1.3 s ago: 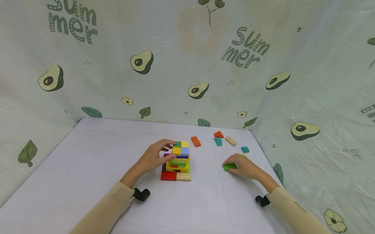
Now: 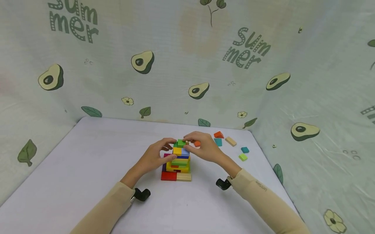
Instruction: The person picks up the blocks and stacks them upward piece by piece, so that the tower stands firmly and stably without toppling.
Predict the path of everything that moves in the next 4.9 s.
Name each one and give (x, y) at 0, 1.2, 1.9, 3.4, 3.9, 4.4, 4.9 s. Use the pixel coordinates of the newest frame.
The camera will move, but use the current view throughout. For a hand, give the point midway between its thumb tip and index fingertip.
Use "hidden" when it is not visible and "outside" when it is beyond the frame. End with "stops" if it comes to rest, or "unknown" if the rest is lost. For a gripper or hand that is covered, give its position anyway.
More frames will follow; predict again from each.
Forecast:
green square block: (233, 167) (233, 167) (233, 167) (186, 143) stops
lime green square block: (243, 157) (243, 157) (243, 157) (243, 157) (243, 157) (243, 157) (236, 159)
right hand: (183, 146) (204, 150) (236, 170) (187, 146) (227, 154) (244, 161) (237, 161)

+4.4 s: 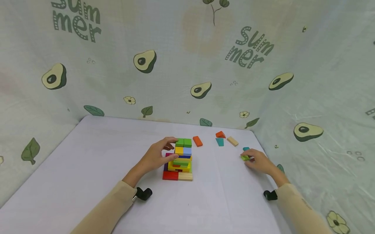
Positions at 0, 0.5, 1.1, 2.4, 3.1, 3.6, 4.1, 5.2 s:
lime green square block: (245, 157) (238, 159) (198, 148) (181, 149) stops
teal square block: (246, 149) (246, 149) (246, 149) (246, 149) (246, 149) (246, 149) (247, 151) (192, 147)
right hand: (246, 161) (239, 161) (199, 151) (184, 153) (194, 147) (241, 146) (249, 152) (193, 150)

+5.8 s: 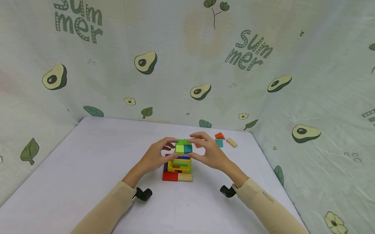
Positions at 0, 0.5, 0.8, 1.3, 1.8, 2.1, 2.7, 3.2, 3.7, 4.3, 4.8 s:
orange rectangular block: (198, 145) (198, 145) (198, 145) (198, 145) (198, 145) (198, 145) (198, 142) (198, 134) (188, 140) stops
right hand: (188, 151) (187, 151) (187, 152) (187, 151) (202, 143) (201, 144) (199, 144) (200, 136) (189, 143) (188, 143) (206, 137)

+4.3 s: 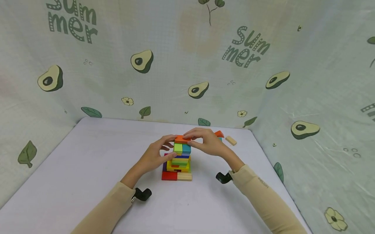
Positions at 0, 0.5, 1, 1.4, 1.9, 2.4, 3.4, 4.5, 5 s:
natural wood rectangular block: (231, 140) (231, 140) (231, 140) (231, 140) (222, 134) (192, 141) (183, 145) stops
right hand: (186, 142) (204, 136) (233, 139) (235, 142) (226, 137) (196, 145) (187, 151) stops

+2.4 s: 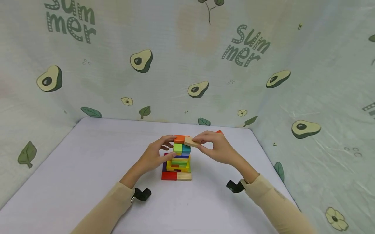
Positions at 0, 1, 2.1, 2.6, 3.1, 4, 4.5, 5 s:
natural wood rectangular block: (192, 142) (182, 145) stops
right hand: (196, 145) (186, 151) (188, 148) (188, 150) (188, 150) (213, 136) (220, 141) (219, 142)

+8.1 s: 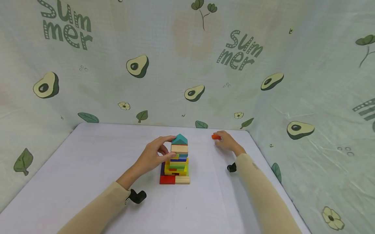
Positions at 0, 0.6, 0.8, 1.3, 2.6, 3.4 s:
orange triangular block: (216, 136) (215, 142) (214, 143) (196, 138) (179, 147) (180, 146)
right hand: (217, 139) (218, 144) (216, 144) (199, 140) (185, 150) (185, 149)

